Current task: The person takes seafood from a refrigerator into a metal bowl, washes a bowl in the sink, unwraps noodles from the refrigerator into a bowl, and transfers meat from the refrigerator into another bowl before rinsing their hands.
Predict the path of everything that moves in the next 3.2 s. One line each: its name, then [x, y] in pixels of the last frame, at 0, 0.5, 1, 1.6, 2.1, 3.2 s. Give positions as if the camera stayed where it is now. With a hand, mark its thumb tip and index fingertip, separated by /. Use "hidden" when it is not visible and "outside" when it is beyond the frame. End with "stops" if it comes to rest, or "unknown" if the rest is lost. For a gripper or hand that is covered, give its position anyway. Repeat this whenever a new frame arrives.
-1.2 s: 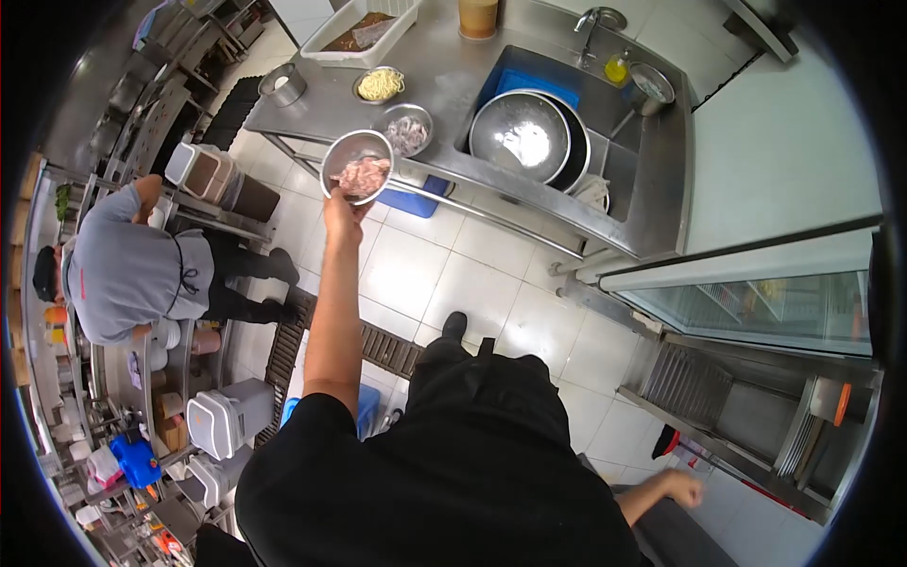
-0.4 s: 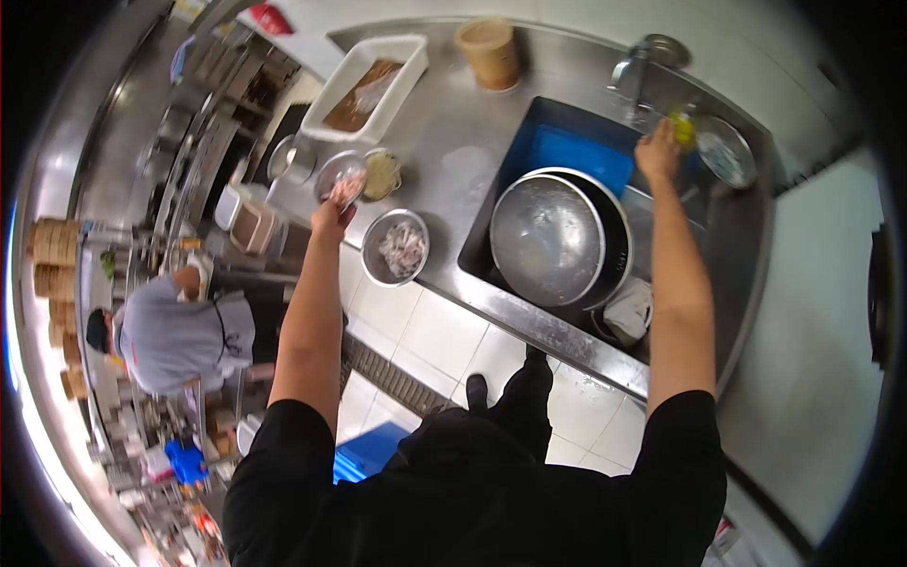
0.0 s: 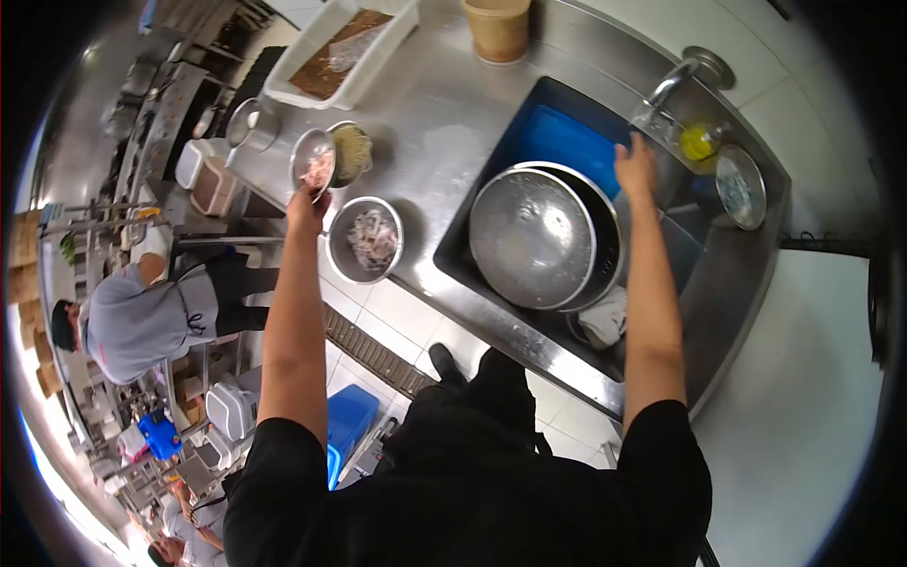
metal bowl of pink meat: [313, 162] [331, 152] [273, 247] [353, 402] [334, 455] [269, 480]
metal bowl of noodles: [347, 152] [360, 142] [298, 220] [370, 379] [337, 434] [266, 464]
metal bowl of seafood: [364, 240] [364, 240] [364, 240] [364, 240] [359, 262] [228, 418]
left hand: [310, 182]/[315, 181] [332, 173]/[337, 166] [274, 266]/[278, 258] [355, 416]/[358, 405] [340, 468]/[337, 457] [274, 486]/[273, 481]
right hand: [624, 144]/[636, 138] [617, 141]/[616, 135] [677, 135]/[676, 135] [431, 243]/[438, 240] [380, 284]/[380, 277] [229, 417]/[231, 414]

